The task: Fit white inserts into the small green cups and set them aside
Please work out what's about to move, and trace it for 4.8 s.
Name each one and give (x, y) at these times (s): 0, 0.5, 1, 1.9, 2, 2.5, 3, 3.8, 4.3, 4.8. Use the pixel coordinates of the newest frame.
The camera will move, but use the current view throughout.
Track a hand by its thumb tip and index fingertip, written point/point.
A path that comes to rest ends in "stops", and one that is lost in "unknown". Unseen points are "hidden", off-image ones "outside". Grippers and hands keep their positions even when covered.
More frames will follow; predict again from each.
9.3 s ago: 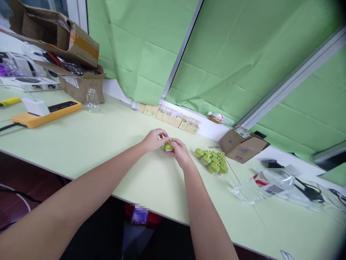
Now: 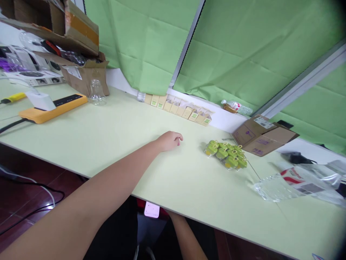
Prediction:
small green cup: hidden hidden hidden (188, 146) (184, 146) (184, 145) (182, 144) (179, 142) (195, 140) (191, 139)
small clear plastic cup: hidden hidden hidden hidden hidden hidden hidden hidden (174, 138) (168, 131)
left hand: (178, 140)/(183, 142) (177, 140)/(183, 142) (177, 139)/(183, 141) (192, 156)/(194, 137) (191, 155)/(191, 145) (190, 153)/(188, 147) unknown

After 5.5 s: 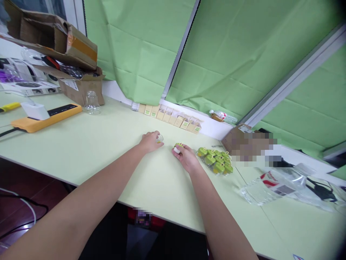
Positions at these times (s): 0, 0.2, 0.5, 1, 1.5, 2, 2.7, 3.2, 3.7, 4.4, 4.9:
small green cup: (179, 147) (179, 146) (178, 147) (175, 146) (174, 147) (173, 148) (171, 149) (170, 149) (168, 145) (168, 144) (168, 147)
white insert: (177, 150) (177, 150) (176, 150) (174, 151) (174, 151) (175, 153) (176, 154) (175, 154) (181, 148) (176, 143) (176, 145)
left hand: (163, 143)/(160, 136) (163, 143)/(160, 136) (164, 144)/(161, 136) (172, 150)/(181, 144) (172, 152)/(181, 147) (174, 154)/(182, 147) (174, 150)/(176, 146) (172, 148)/(175, 148) (171, 146)/(173, 144) (169, 146)/(173, 143) (172, 143)/(176, 143)
right hand: (176, 145)/(179, 145) (176, 146)/(179, 145) (175, 146)/(178, 145) (172, 148)/(173, 145) (172, 149)/(172, 147) (175, 151)/(173, 148) (178, 156)/(171, 149) (176, 154)/(171, 151) (180, 147)/(179, 148) (173, 147)/(170, 145) (172, 148)/(168, 148)

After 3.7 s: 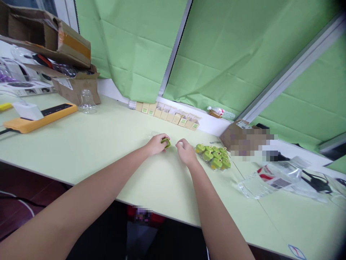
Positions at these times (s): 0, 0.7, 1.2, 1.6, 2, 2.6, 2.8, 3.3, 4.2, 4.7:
white insert: (179, 144) (173, 140) (173, 142) (173, 142) (175, 141) (179, 139) (179, 139) hidden hidden hidden
left hand: (168, 143)/(170, 141) (167, 143)/(171, 140) (170, 140)/(173, 140) (172, 139)/(174, 140) (169, 140)/(172, 139) (167, 139)/(169, 139) (165, 137)/(166, 138) (165, 136)/(166, 137) (167, 136)/(167, 138) (170, 137)/(170, 140)
right hand: (178, 144)/(177, 145) (170, 144)/(167, 142) (170, 145)/(165, 145) (171, 145)/(166, 147) (169, 145)/(166, 146) (180, 137)/(179, 137) (180, 138)/(180, 138) (180, 139)/(182, 138) (180, 138)/(179, 136) (177, 142)/(176, 142)

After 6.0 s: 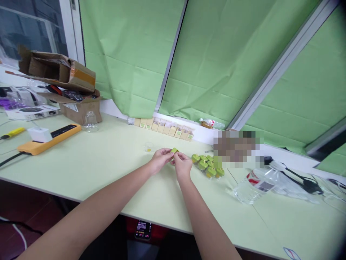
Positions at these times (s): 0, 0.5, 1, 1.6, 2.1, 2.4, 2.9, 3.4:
left hand: (175, 153)/(173, 151) (173, 152)/(174, 152) (173, 152)/(172, 154) (168, 155)/(167, 156) (169, 151)/(169, 153) (168, 153)/(167, 155) (170, 152)/(168, 156) (171, 153)/(170, 155)

